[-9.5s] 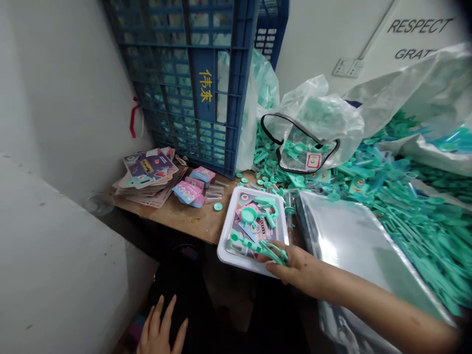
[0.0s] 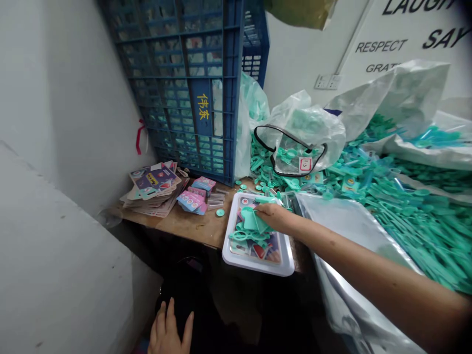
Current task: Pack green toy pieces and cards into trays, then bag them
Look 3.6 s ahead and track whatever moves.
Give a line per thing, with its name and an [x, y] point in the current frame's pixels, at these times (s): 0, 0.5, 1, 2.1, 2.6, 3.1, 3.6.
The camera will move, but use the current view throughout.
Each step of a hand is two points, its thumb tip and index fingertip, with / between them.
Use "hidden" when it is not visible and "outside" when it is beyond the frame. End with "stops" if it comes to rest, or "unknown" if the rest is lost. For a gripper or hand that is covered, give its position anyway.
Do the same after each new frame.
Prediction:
green rectangular toy board: [260, 221] [253, 220] [253, 220] [269, 235] [260, 256] [254, 246] [257, 248]
small green tapered toy piece: [249, 218] [261, 205] [246, 199] [249, 204] stops
right hand: [258, 211]/[253, 215] [259, 197]/[256, 203] [253, 197]/[246, 188] [281, 240]/[286, 246] [275, 262]/[275, 270] [276, 266]/[261, 257] [378, 309]/[369, 278]

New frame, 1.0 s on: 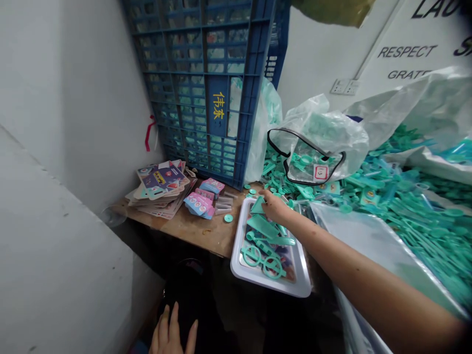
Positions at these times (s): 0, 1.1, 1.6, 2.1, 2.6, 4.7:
green rectangular toy board: [264, 229] [285, 249] [274, 272] [267, 260] [272, 264] [272, 264]
right hand: [265, 204]/[257, 194] [302, 258]/[307, 266] [293, 283]/[294, 292] [293, 286]/[275, 274] [417, 353]/[403, 312] [410, 292]/[398, 270]

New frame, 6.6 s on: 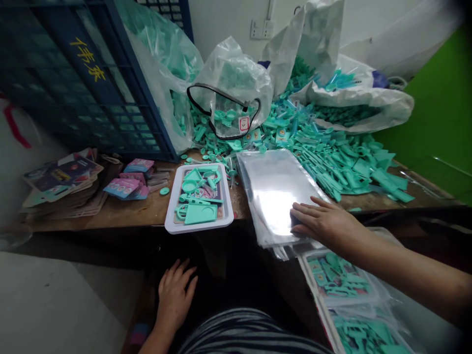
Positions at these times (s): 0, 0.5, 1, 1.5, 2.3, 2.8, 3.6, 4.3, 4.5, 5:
left hand: [194, 278]/[197, 269] [193, 278]/[196, 270] [190, 279]/[195, 270] [191, 278]/[195, 270] [253, 249]/[249, 227] [256, 234]/[257, 220] [262, 249]/[262, 227] [255, 253]/[255, 236] [257, 255]/[258, 237] [258, 260]/[257, 236]
right hand: [294, 224]/[290, 216] [295, 226]/[287, 218] [299, 225]/[287, 224] [291, 228]/[288, 221] [291, 244]/[287, 222] [285, 240]/[283, 215] [284, 241]/[283, 217] [288, 236]/[279, 216] [280, 241]/[273, 217] [266, 243]/[258, 221]

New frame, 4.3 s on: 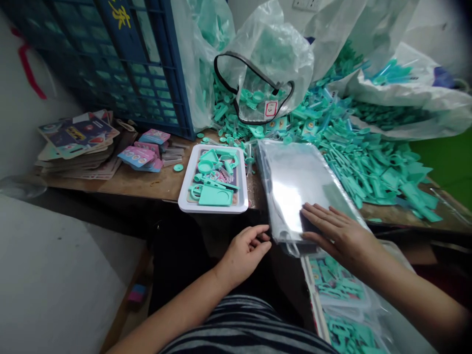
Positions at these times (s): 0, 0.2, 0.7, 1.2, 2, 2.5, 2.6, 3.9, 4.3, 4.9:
left hand: [270, 245]/[269, 228] [272, 247]/[273, 229] [273, 252]/[273, 228] [274, 254]/[275, 230] [273, 254]/[274, 229] [280, 236]/[280, 227] [283, 233]/[281, 228] [275, 227]/[274, 233] [274, 217]/[269, 205] [278, 219]/[266, 206]
right hand: [307, 234]/[299, 212] [298, 237]/[293, 212] [282, 237]/[277, 214] [288, 235]/[276, 213] [286, 227]/[275, 216] [294, 227]/[282, 219] [296, 227]/[284, 219] [397, 150]/[390, 159] [396, 173]/[381, 172] [285, 230]/[280, 220]

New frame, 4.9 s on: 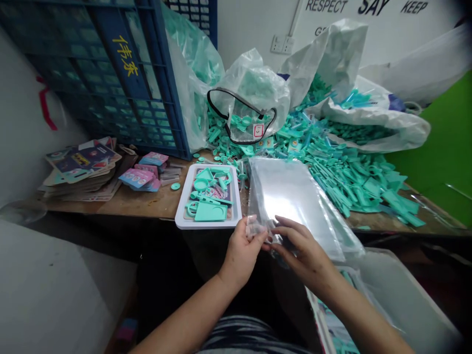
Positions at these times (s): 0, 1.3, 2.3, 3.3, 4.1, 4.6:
left hand: [268, 230]/[258, 219] [270, 228]/[270, 233] [273, 229]/[270, 234] [277, 221]/[287, 206] [300, 221]/[304, 221] [311, 220]/[315, 221]
right hand: [277, 241]/[271, 231] [277, 231]/[270, 230] [278, 230]/[269, 227] [297, 220]/[286, 221] [289, 224]/[280, 210] [273, 176]/[278, 165]

